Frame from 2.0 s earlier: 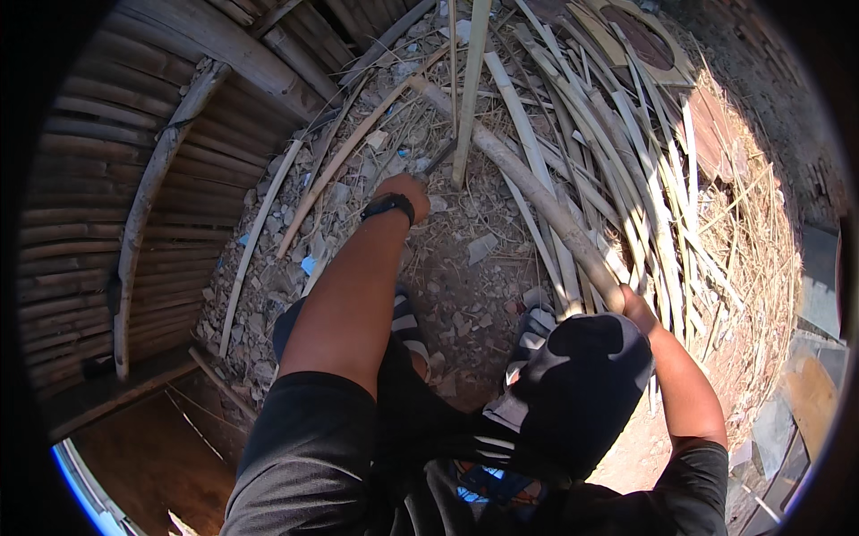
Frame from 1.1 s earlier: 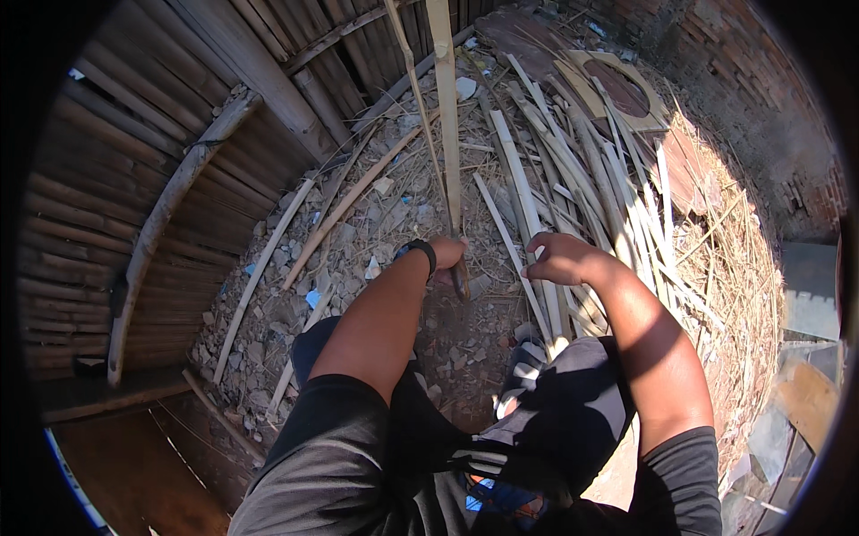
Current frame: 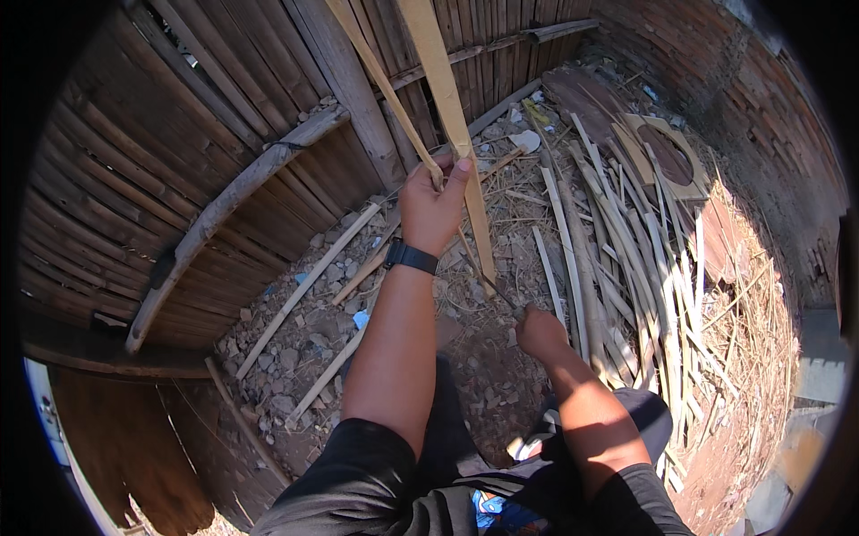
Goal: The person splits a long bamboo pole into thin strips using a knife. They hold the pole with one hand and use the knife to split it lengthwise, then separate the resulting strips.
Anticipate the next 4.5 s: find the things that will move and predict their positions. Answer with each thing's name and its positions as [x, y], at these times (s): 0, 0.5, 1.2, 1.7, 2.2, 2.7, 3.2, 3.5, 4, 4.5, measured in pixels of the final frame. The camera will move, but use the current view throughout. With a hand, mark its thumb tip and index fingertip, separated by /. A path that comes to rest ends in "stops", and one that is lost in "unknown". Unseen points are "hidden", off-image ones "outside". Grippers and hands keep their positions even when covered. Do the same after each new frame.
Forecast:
machete with wooden handle: [502, 296] [500, 301] [502, 301] [505, 301] [500, 317] [494, 304] [494, 299] [497, 314] [521, 278] [570, 228]
wide bamboo strip: [455, 127] [457, 148] [476, 162] [492, 162] [445, 179] [478, 187] [513, 211] stops
thin bamboo strip: [413, 137] [426, 161] [431, 173] [423, 178] [410, 177] [433, 175] [432, 177] [414, 184] [398, 175] [463, 247]
left hand: [469, 164]/[450, 162] [466, 160]/[457, 166] [464, 164]/[464, 156] [454, 167]/[458, 158] [440, 164]/[438, 165] [461, 168]/[465, 163] [463, 169]/[469, 162] [439, 170]/[443, 162] [415, 149]/[427, 142] [385, 119]/[412, 75]
right hand: [517, 325]/[530, 319] [526, 330]/[528, 319] [529, 329]/[528, 317] [523, 334]/[525, 323] [513, 338]/[516, 326] [509, 332]/[514, 322] [508, 334]/[511, 327] [504, 351]/[506, 348] [530, 318]/[536, 309] [566, 290]/[574, 280]

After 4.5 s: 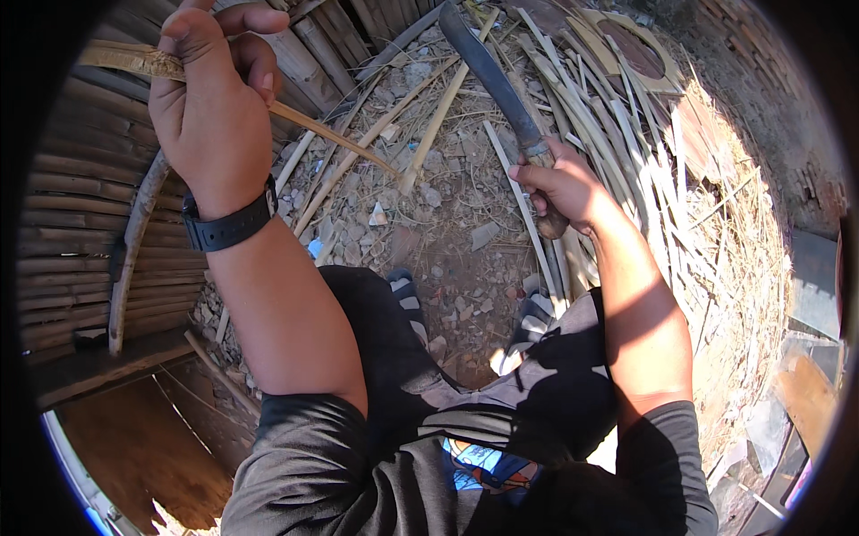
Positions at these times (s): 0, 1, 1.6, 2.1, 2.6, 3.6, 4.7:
machete with wooden handle: [507, 102] [612, 67] [705, 110] [700, 167] [611, 116] outside [405, 92]
wide bamboo strip: [446, 100] [446, 100] [531, 93] [469, 86] [403, 77] [516, 24] [347, 92]
thin bamboo strip: [275, 107] [556, 40] [706, 102] [716, 164] hidden hidden hidden
left hand: [169, 22]/outside outside/[410, 17] [553, 154]/[560, 166] [439, 159]/[441, 174] [338, 116]/[394, 158] [487, 180]/[479, 183] [236, 15]/[297, 2]
right hand: [512, 172]/[523, 161] [560, 151]/[575, 144] [649, 128]/[653, 132] [669, 155]/[663, 163] [616, 125]/[611, 136] outside [428, 170]/[430, 141]

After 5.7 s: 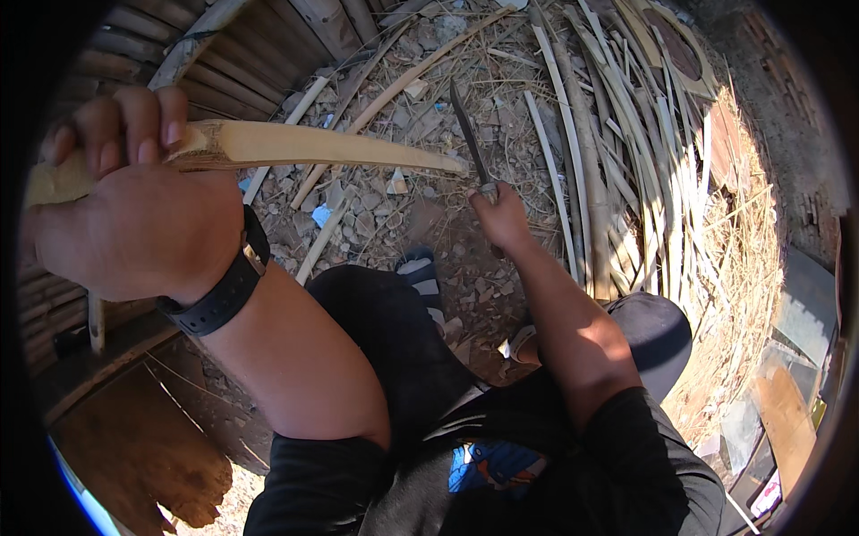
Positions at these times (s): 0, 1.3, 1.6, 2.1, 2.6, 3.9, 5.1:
machete with wooden handle: [471, 143] [446, 143] [444, 194] [446, 205] [442, 157] [448, 219] [448, 222]
wide bamboo strip: [242, 142] [272, 128] [267, 130] [271, 127] [278, 130] [274, 132] [268, 131]
right hand: [469, 194]/[487, 191] [445, 218]/[460, 204] [458, 240]/[471, 230] [453, 243]/[469, 231] [446, 235]/[460, 224] [454, 257]/[466, 248] [452, 258]/[462, 248]

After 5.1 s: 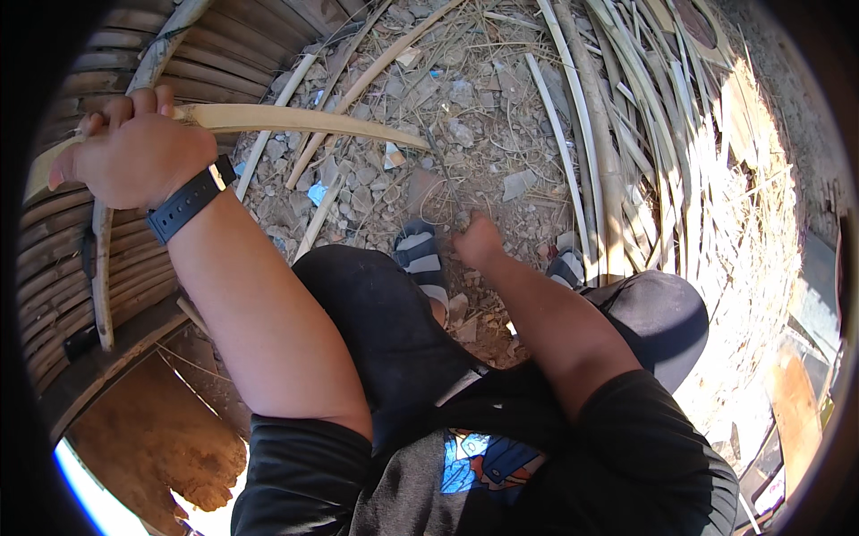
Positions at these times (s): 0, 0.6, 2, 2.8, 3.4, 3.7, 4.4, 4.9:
machete with wooden handle: [450, 194] [474, 148] [450, 110] [474, 158] [473, 160] [398, 115] [452, 143] [430, 138]
wide bamboo strip: [235, 117] [253, 91] [268, 91] [272, 93] [274, 90] [271, 98] stops
left hand: [55, 183]/[113, 95] [52, 162]/[104, 105] [70, 152]/[141, 71] [77, 138]/[145, 76] [78, 140]/[148, 72] [76, 166]/[142, 87] stops
right hand: [453, 232]/[466, 221] [473, 201]/[483, 199] [456, 186]/[468, 174] [476, 216]/[490, 204] [469, 209]/[485, 200] [431, 201]/[446, 185] [448, 211]/[463, 197] [447, 216]/[460, 197]

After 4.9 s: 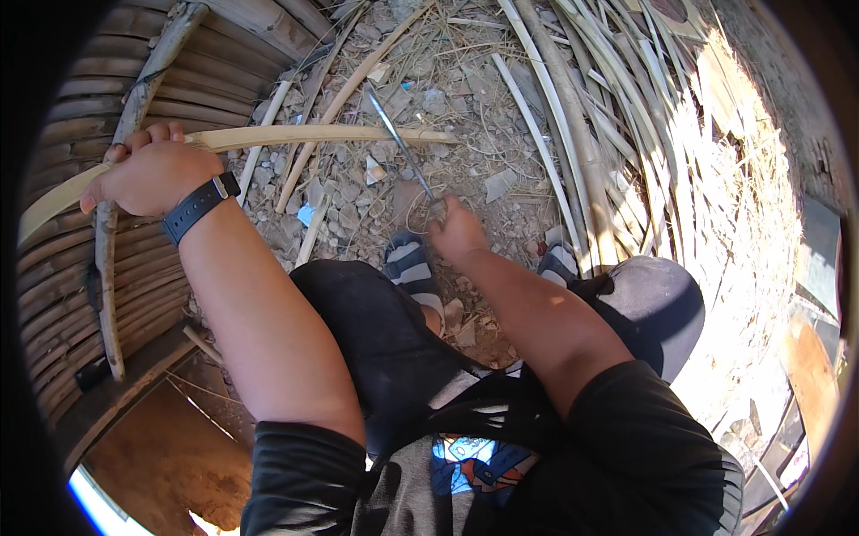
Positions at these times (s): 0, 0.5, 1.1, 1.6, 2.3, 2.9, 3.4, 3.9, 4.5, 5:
machete with wooden handle: [405, 150] [364, 154] [425, 165] [386, 161] [459, 174] [365, 98] [388, 81] [462, 41] [510, 26] [489, 43]
wide bamboo strip: [242, 137] [238, 141] [240, 140] [241, 140] [239, 142] [201, 147] [199, 152] [208, 132] [206, 133] [207, 143]
left hand: [80, 214]/[131, 139] [81, 213]/[126, 134] [87, 218]/[128, 144] [85, 208]/[129, 138] [89, 207]/[131, 142] [75, 369]/[67, 315] [71, 360]/[66, 298] [68, 367]/[64, 306] [71, 382]/[65, 326] [68, 377]/[62, 320]
right hand: [430, 224]/[441, 204] [421, 223]/[431, 202] [439, 234]/[453, 217] [435, 228]/[449, 212] [456, 232]/[470, 216] [476, 143]/[482, 111] [497, 152]/[510, 125] [525, 133]/[538, 111] [542, 118]/[557, 108] [547, 123]/[557, 99]

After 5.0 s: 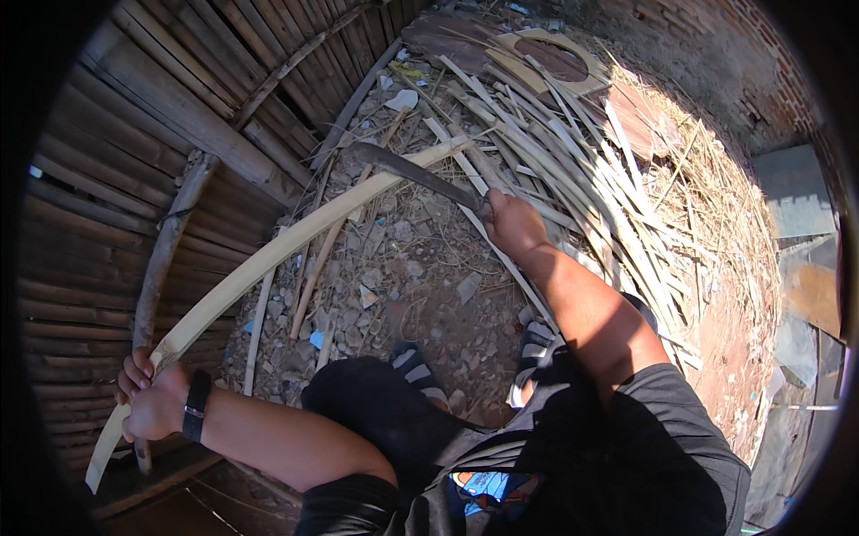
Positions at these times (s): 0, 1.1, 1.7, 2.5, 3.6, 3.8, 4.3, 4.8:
machete with wooden handle: [429, 181] [477, 155] [484, 142] [332, 176] [334, 149] [345, 147] [302, 215] [312, 215]
wide bamboo strip: [248, 273] [261, 276] [221, 279] [179, 242] [165, 236] [162, 235] [171, 197] [188, 171]
left hand: [115, 427]/[120, 379] [110, 432]/[115, 401] [115, 344]/[150, 280] [150, 281]/[204, 230] unknown
right hand: [484, 229]/[486, 208] [496, 210]/[502, 206] [484, 198]/[493, 197] [359, 279]/[357, 249] [390, 236]/[400, 193] [389, 255]/[408, 219] [364, 325]/[375, 287] [370, 306]/[388, 244]

